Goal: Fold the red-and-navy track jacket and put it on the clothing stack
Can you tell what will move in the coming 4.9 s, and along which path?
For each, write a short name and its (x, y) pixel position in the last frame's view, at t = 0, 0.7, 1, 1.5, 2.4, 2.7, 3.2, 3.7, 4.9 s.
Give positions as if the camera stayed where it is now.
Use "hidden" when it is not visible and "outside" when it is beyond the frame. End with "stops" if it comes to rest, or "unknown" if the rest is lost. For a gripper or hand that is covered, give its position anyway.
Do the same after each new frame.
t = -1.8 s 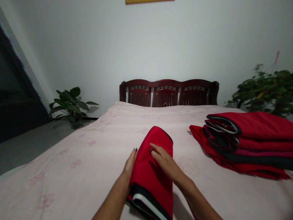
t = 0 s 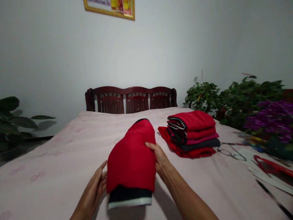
red-and-navy track jacket: (133, 162) (180, 126) (192, 117) stops

